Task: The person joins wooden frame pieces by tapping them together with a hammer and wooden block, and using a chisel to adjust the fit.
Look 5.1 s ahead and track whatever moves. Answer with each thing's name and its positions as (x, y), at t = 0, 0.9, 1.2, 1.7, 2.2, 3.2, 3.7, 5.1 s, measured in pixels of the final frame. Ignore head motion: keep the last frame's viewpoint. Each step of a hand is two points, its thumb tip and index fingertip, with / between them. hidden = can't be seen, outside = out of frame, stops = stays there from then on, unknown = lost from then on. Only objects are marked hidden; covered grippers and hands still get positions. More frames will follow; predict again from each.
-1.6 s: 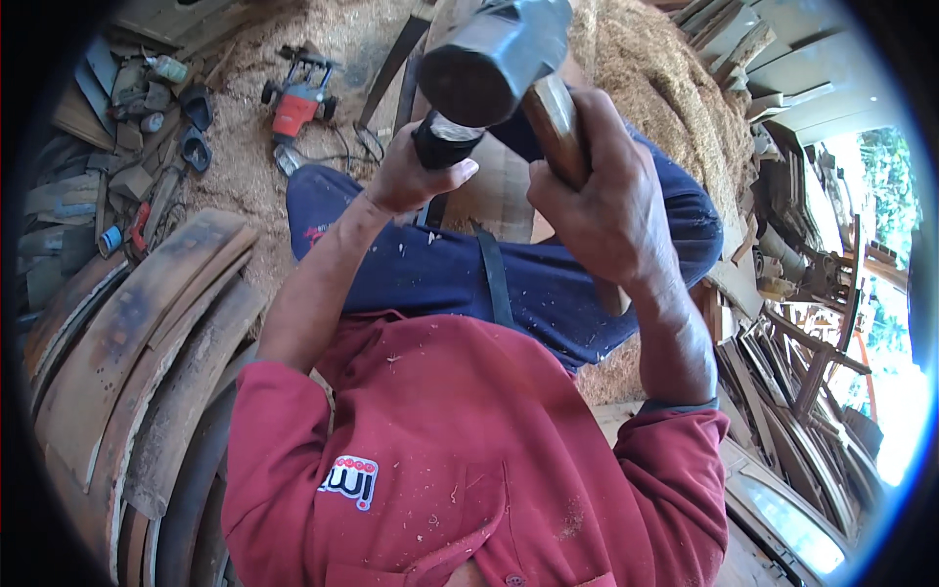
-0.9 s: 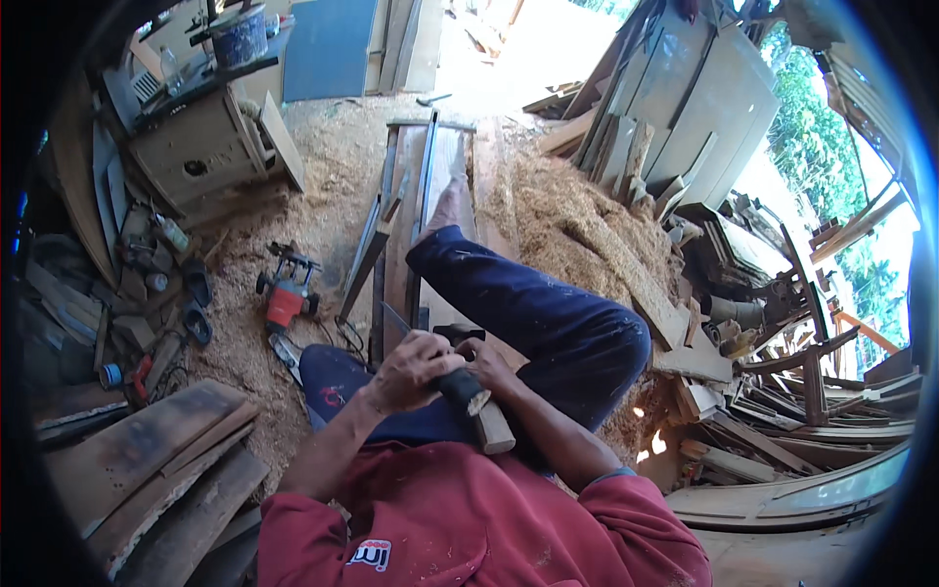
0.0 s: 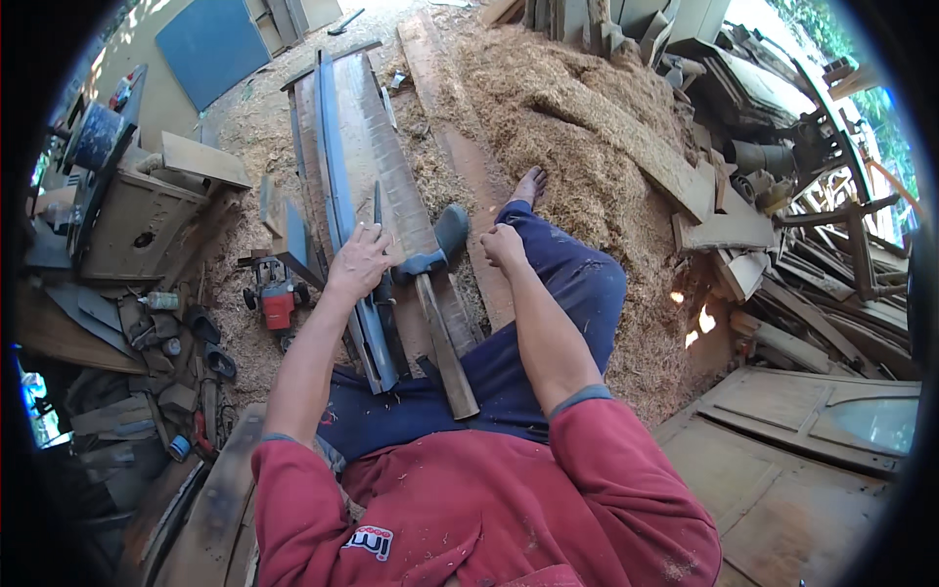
chisel with black wrapped handle: (380, 257) (384, 238) stops
curved bare wooden plank with tenons: (390, 110) (402, 215) (417, 194) (481, 177) (427, 213) (261, 254) (241, 282) (237, 361)
blue-grey grooved wooden frame piece: (337, 205) (327, 180) (340, 186) (344, 183) (301, 347) stops
left hand: (381, 264)/(392, 261) (343, 261)/(358, 243) (348, 264)/(363, 243) (367, 243)/(371, 217) (361, 184)/(416, 163) (54, 263)/(109, 200) (156, 334)/(153, 266) (300, 420)/(232, 355)
right hand: (484, 239)/(486, 237) (409, 310)/(421, 312) (428, 266)/(425, 265) (531, 234)/(531, 235) (540, 381)/(540, 330) (340, 358)/(299, 328) (344, 397)/(310, 294) (384, 404)/(356, 331)

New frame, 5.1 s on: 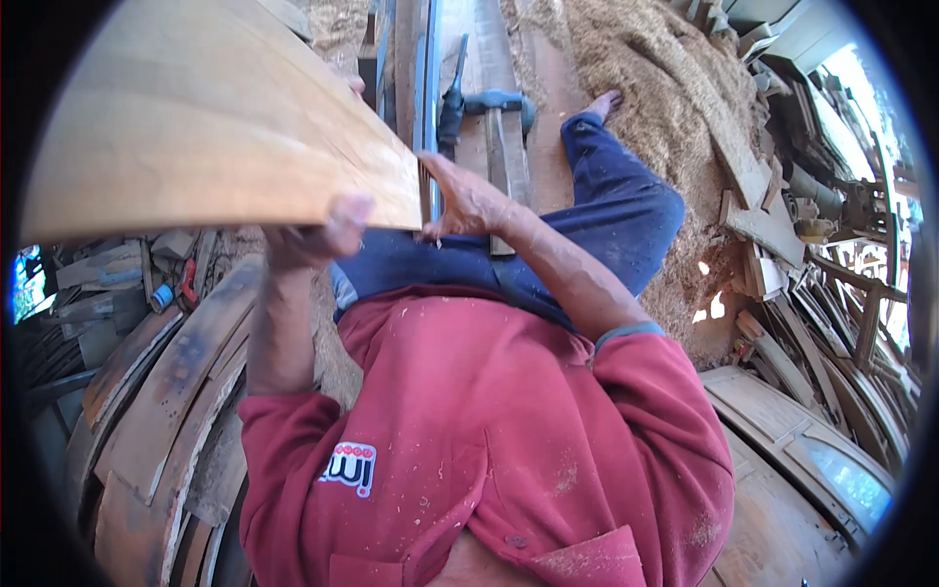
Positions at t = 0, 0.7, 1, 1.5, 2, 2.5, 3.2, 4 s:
steel hammer with wooden handle: (496, 151) (529, 145) hidden outside (574, 71) (532, 138) (501, 153) (476, 180)
curved bare wooden plank with tenons: (279, 147) (266, 117) outside outside (254, 87) (247, 209) (219, 200) (349, 37)
blue-grey grooved wooden frame piece: (427, 81) (427, 81) (427, 81) (427, 81) (427, 81) (445, 70) (432, 66) outside
left hand: (356, 191)/(308, 88) (380, 190)/(336, 100) (396, 188)/(355, 104) (405, 189)/(376, 102) (412, 212)/(384, 161) (431, 217)/(420, 212) (435, 222)/(422, 212) (441, 209)/(416, 203)
right hand: (422, 245)/(416, 159) (508, 126)/(516, 120) unknown

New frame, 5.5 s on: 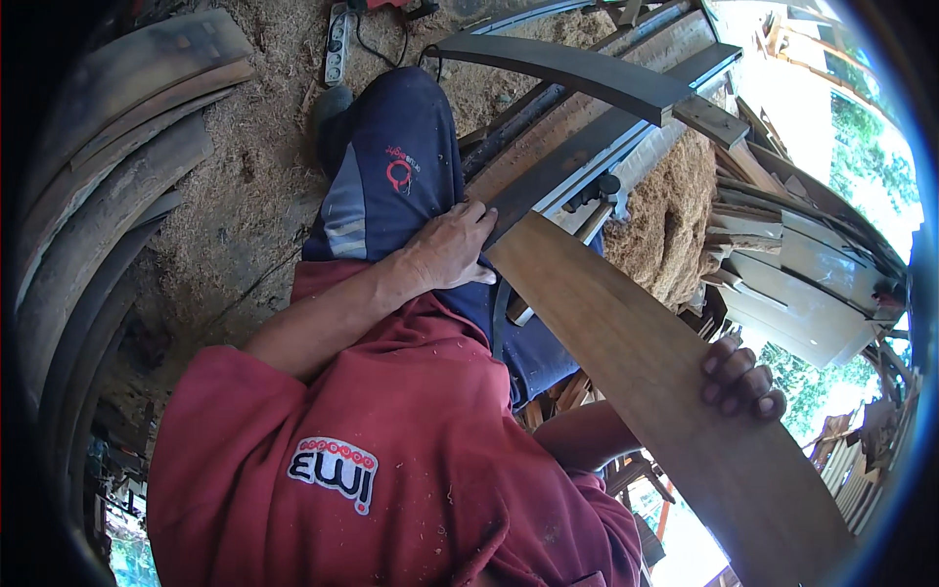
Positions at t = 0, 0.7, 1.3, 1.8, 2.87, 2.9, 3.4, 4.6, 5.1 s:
curved bare wooden plank with tenons: (668, 382) (729, 307) (759, 399) (753, 250) (722, 359) (717, 362) (699, 406) (686, 351) (669, 254)
blue-grey grooved wooden frame piece: (587, 154) (589, 149) (605, 146) (620, 136) (602, 157) (601, 158) (589, 165) (579, 164) (600, 146)
left hand: (486, 276)/(494, 214) (486, 256)/(486, 209) (488, 240)/(486, 206) (488, 243)/(480, 219) (492, 260)/(484, 217) (491, 259)/(483, 217) (477, 237)/(478, 206) (501, 226)/(492, 216) (512, 222)/(503, 171)
right hand: (765, 426)/(759, 410) (819, 329)/(815, 266) (795, 369)/(788, 297) (841, 239)/(814, 201) (794, 347)/(789, 321) (787, 347)/(782, 323) (763, 406)/(758, 394) (726, 346)/(724, 318) (719, 232)/(698, 218)

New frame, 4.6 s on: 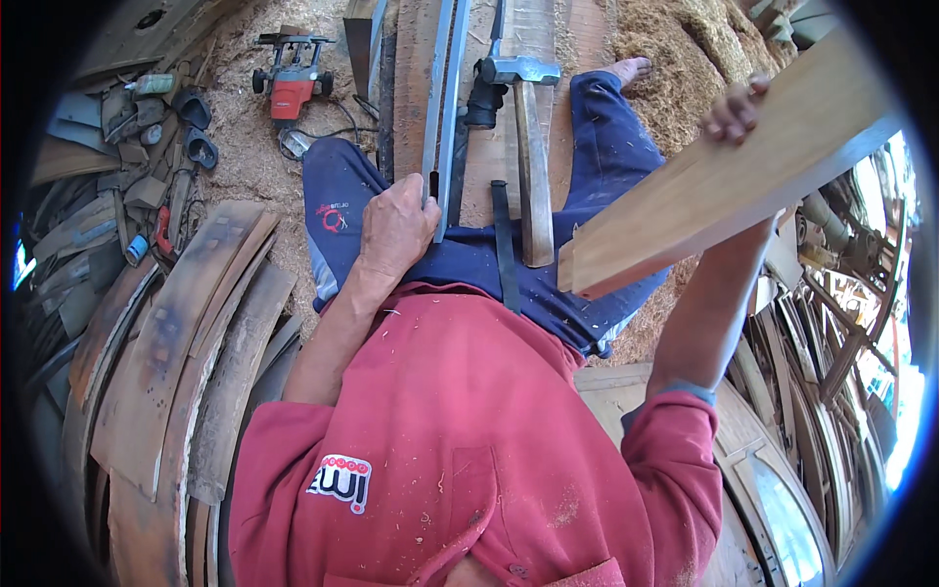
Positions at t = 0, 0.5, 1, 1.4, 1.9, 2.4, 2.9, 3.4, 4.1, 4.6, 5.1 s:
curved bare wooden plank with tenons: (726, 176) (656, 66) outside outside outside (543, 8) stops
blue-grey grooved wooden frame piece: (443, 88) (442, 55) outside outside outside (437, 32) (446, 16) (454, 35) (445, 95) (445, 99) (443, 91)
flat-bladed carving knife: (459, 169) (459, 169) (459, 169) (459, 169) (459, 169) (460, 157) (461, 144) (469, 167) (465, 257) (452, 254) (439, 241)
left hand: (430, 199)/(417, 199) (423, 193)/(393, 161) (445, 195)/(415, 163) (448, 191)/(418, 158) (451, 189)/(420, 156) (444, 227)/(398, 176) (430, 267)/(400, 236) (384, 205)/(386, 181) (427, 234)/(423, 245) (434, 238)/(429, 242) (430, 241)/(418, 192)
right hand: (802, 124)/(759, 81) outside outside outside outside (480, 130)/(487, 120) (457, 175)/(464, 156) (461, 183)/(468, 173) (468, 280)/(462, 240) (450, 276)/(453, 236) (436, 289)/(450, 270)

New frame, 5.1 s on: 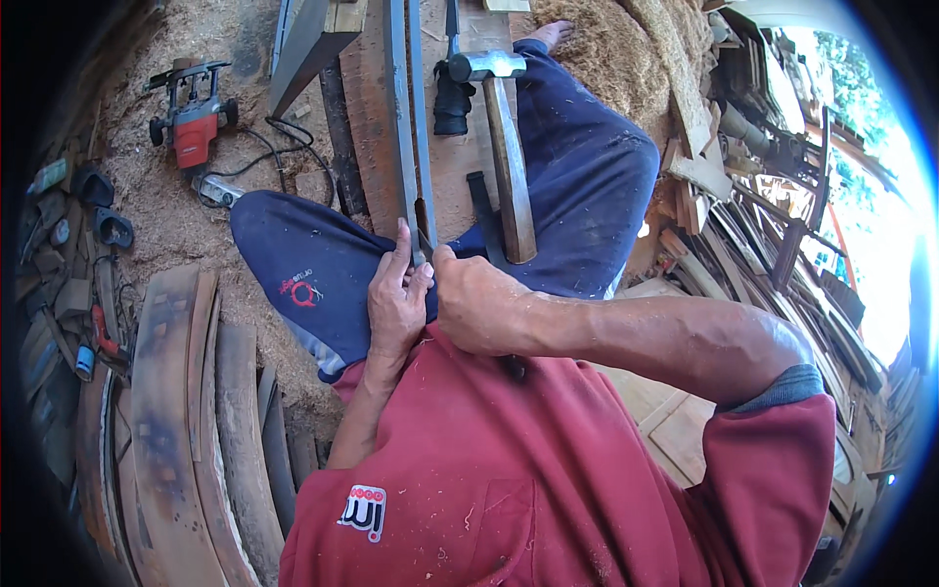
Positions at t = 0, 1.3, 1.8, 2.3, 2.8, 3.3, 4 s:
flat-bladed carving knife: (436, 264) (447, 278) (444, 269) (449, 277) (437, 272) (441, 265) (447, 292)
left hand: (428, 267)/(403, 220) (433, 269)/(411, 221) (437, 264)/(414, 218) (429, 265)/(413, 266) (430, 267)/(416, 269) (432, 265)/(416, 267) (424, 271)/(405, 280)
right hand: (458, 316)/(461, 291) (452, 320)/(472, 314) (447, 312)/(453, 308) (467, 320)/(469, 306) (464, 336)/(472, 323) (451, 319)/(457, 325) (456, 330)/(461, 327)

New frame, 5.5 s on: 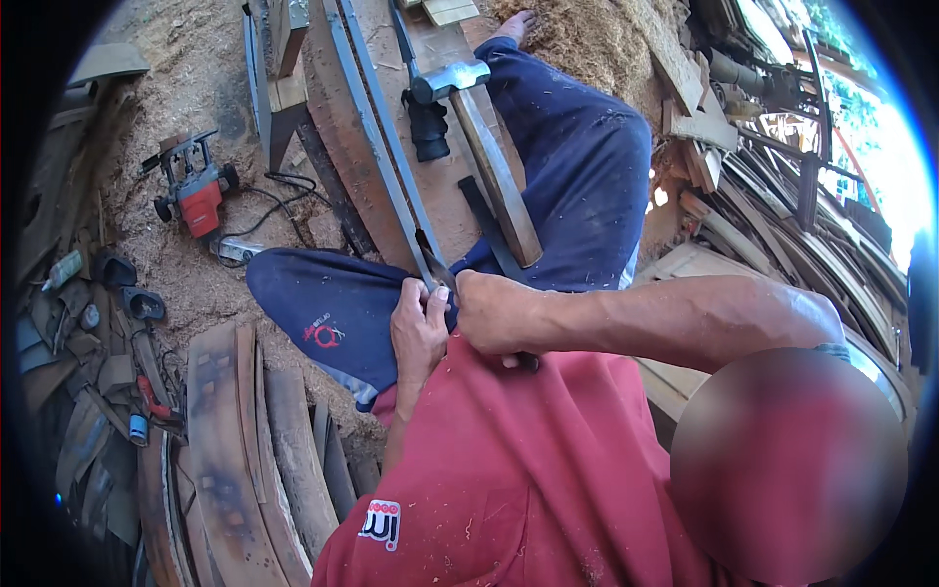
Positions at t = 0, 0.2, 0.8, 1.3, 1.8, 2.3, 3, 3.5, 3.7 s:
flat-bladed carving knife: (452, 286) (449, 278) (450, 259) (456, 288) (453, 270) (456, 264) (464, 282) (467, 281) (457, 285)
left hand: (441, 286)/(428, 299) (443, 283)/(428, 296) (447, 284)/(432, 288) (441, 282)/(429, 296) (442, 283)/(419, 264) (447, 288)/(410, 243) (446, 283)/(382, 253) stops
right hand: (480, 338)/(488, 344) (496, 340)/(496, 324) (483, 305)/(479, 315) (474, 342)/(474, 328) (474, 311)/(478, 312) (470, 313)/(479, 312) (513, 328)/(511, 326) (517, 320)/(514, 317) (478, 332)/(478, 330)

